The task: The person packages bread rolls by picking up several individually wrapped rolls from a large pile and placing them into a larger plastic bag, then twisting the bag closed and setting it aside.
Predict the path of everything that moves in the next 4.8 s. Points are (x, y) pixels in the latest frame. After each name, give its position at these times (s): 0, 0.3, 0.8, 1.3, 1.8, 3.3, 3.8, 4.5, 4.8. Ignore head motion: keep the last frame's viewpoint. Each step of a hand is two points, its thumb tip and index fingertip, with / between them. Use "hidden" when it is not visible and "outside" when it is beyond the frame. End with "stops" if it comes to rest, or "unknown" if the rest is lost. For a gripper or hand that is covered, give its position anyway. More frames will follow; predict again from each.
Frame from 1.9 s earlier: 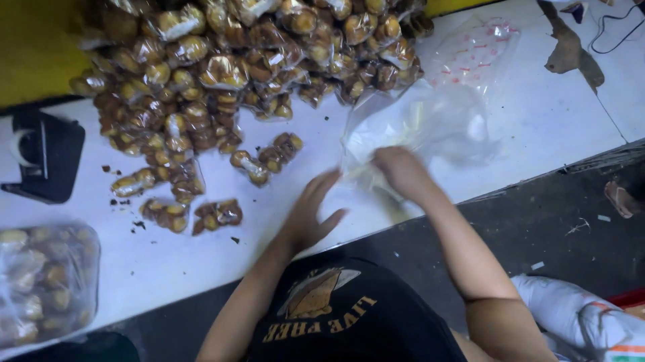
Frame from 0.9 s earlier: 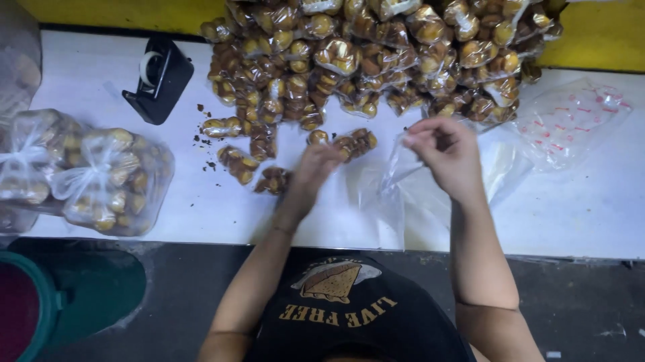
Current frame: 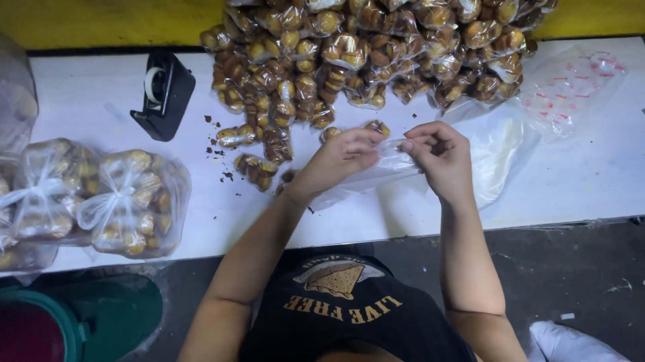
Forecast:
clear plastic bag: (368, 173) (389, 176) (411, 188) (436, 200) (383, 190) (379, 140) (376, 195) (303, 231) (302, 240)
left hand: (371, 145)/(375, 135) (412, 146)/(411, 145) (426, 203)/(432, 194) (369, 174)/(367, 159) (323, 168)/(317, 157) (364, 181)/(358, 162) (392, 225)/(392, 218) (268, 237)/(263, 233) (259, 234)/(260, 236)
right hand: (400, 140)/(407, 133) (420, 150)/(422, 130) (465, 181)/(472, 153) (503, 151)/(501, 157) (451, 150)/(451, 153) (426, 176)/(439, 175) (398, 138)/(391, 119) (344, 240)/(331, 233) (326, 152)/(337, 133)

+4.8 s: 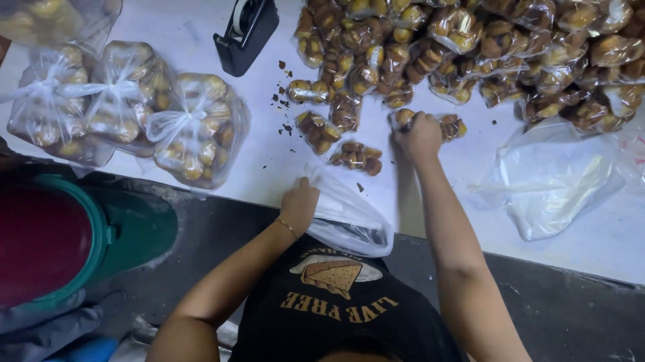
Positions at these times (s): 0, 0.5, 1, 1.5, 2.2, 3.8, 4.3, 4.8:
clear plastic bag: (348, 216) (348, 216) (344, 182) (384, 224) (292, 225) (383, 196) (384, 204) (366, 191)
wrapped bread roll pack: (404, 123) (381, 163) hidden hidden hidden hidden hidden hidden
wrapped bread roll pack: (357, 157) (380, 184) (349, 189) hidden hidden hidden hidden hidden
wrapped bread roll pack: (317, 132) (317, 132) (317, 132) (317, 132) (302, 139) hidden hidden hidden
bunch of wrapped bread rolls: hidden hidden hidden hidden hidden (518, 158) (386, 200) hidden
left hand: (309, 198)/(308, 200) (317, 183)/(316, 187) (324, 155)/(324, 158) (378, 213)/(380, 224) (267, 202)/(277, 206) (350, 166)/(370, 172) (351, 177)/(381, 165) (353, 161)/(382, 152)
right hand: (399, 136)/(417, 120) (384, 194)/(383, 163) (359, 196)/(354, 184) (397, 212)/(378, 197) (305, 156)/(312, 135) (534, 128)/(516, 128) (380, 171)/(365, 160) (446, 113)/(434, 121)

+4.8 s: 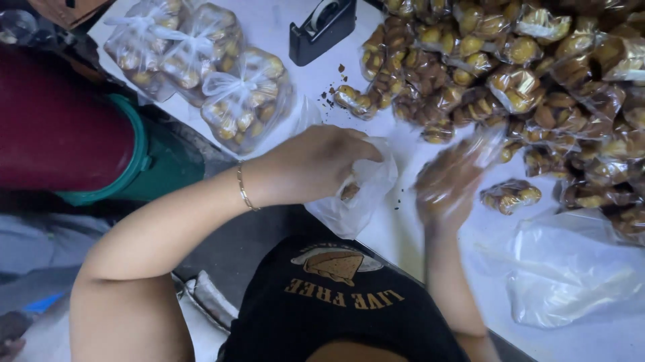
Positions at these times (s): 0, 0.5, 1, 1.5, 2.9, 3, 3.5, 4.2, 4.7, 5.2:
clear plastic bag: (353, 191) (350, 183) (349, 181) (344, 181) (363, 160) (353, 155) (330, 159) (384, 190) (427, 216) (403, 210)
wrapped bread roll pack: hidden hidden hidden hidden (413, 142) (410, 149) (385, 130) (385, 130) (448, 149) (455, 262)
bunch of wrapped bread rolls: (456, 173) (344, 173) hidden hidden hidden hidden hidden hidden hidden hidden
bunch of wrapped bread rolls: hidden hidden hidden hidden (447, 113) (447, 113) (419, 130) (471, 222) hidden hidden
left hand: (349, 159)/(381, 163) (328, 130)/(346, 126) (319, 148)/(339, 141) (317, 162)/(338, 151) (352, 116)/(373, 96) (340, 111)/(363, 89) (327, 114)/(352, 88) (406, 149)/(428, 116) (421, 168)/(437, 124) (478, 217)/(507, 169)
right hand: (464, 153)/(449, 157) (332, 164)/(331, 161) (340, 162)/(338, 163) (346, 99)/(362, 62) (407, 166)/(410, 163) (417, 153)/(422, 158) (418, 140)/(420, 127) (444, 222)/(448, 196) (436, 159)/(437, 149) (443, 252)/(449, 244)

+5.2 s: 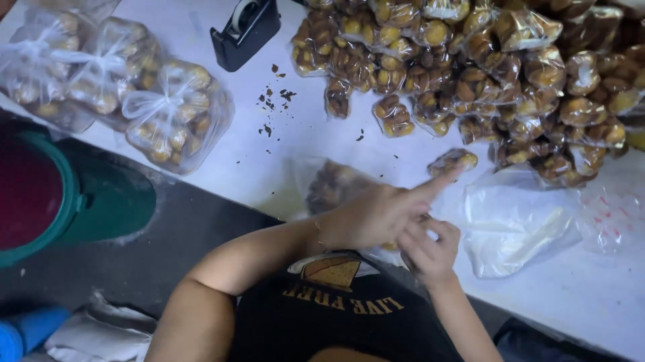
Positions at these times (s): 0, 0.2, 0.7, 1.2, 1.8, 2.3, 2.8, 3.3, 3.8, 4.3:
clear plastic bag: (348, 201) (353, 199) (327, 177) (350, 180) (363, 211) (374, 212) (346, 185) (330, 177) (338, 200) (348, 206)
wrapped bread roll pack: (401, 241) (347, 193) hidden hidden hidden hidden hidden hidden hidden hidden
left hand: (414, 195)/(431, 147) (364, 144)/(386, 113) (387, 108)/(408, 101) (318, 173)/(320, 178) (342, 181)/(324, 160) (335, 157)/(343, 163) (341, 148)/(344, 144) (369, 155)/(367, 168) (355, 168)/(354, 170) (330, 152)/(327, 157)
right hand: (397, 232)/(401, 223) (358, 185)/(346, 178) (355, 179)/(351, 161) (397, 185)/(403, 187) (405, 158)/(391, 176) (407, 161)/(393, 174) (396, 165)/(384, 173) (358, 169)/(375, 143) (360, 156)/(359, 158) (382, 205)/(380, 213)

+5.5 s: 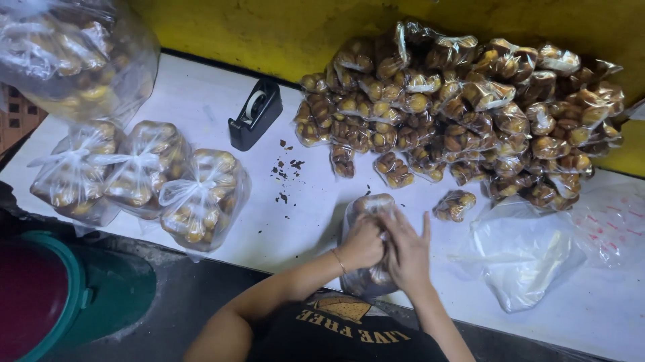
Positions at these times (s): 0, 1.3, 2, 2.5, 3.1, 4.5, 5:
clear plastic bag: (369, 244) (306, 202) (186, 113) stops
clear plastic bag: hidden hidden hidden hidden (492, 262) (375, 250) (324, 266)
left hand: (391, 245)/(390, 244) (267, 153)/(266, 149) (175, 71)/(158, 72) (430, 209)/(435, 209) (479, 259)/(474, 255) (371, 220)/(371, 223) (328, 279)/(319, 298)
right hand: (396, 232)/(393, 213) (398, 250)/(374, 241) (399, 290)/(391, 286) (485, 290)/(482, 288) (511, 255)/(505, 246) (382, 234)/(384, 212) (410, 211)/(403, 229)

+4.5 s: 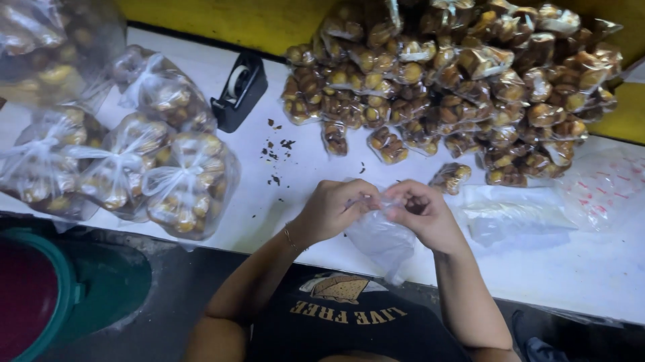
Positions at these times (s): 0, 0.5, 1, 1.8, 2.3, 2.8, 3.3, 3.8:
clear plastic bag: (381, 233) (329, 252) (336, 168) (345, 211) (382, 235) (363, 249) (333, 234) (318, 234)
wrapped bread roll pack: (450, 178) (450, 178) (450, 178) (450, 178) (450, 178) (416, 149) (391, 164) (343, 202)
wrapped bread roll pack: (388, 145) (388, 145) (388, 145) (388, 145) (388, 145) (388, 145) (381, 154) (333, 198)
left hand: (376, 202)/(376, 205) (335, 266)/(325, 285) (300, 182)/(318, 154) (307, 223)/(309, 227) (351, 230)/(345, 227) (328, 247)/(323, 243) (298, 214)/(301, 220) (316, 199)/(316, 203)
right hand: (386, 216)/(387, 193) (415, 191)/(408, 210) (387, 203)/(392, 211) (399, 211)/(392, 186) (424, 245)/(416, 236) (414, 158)/(419, 138) (379, 172)/(391, 142) (333, 197)/(346, 187)

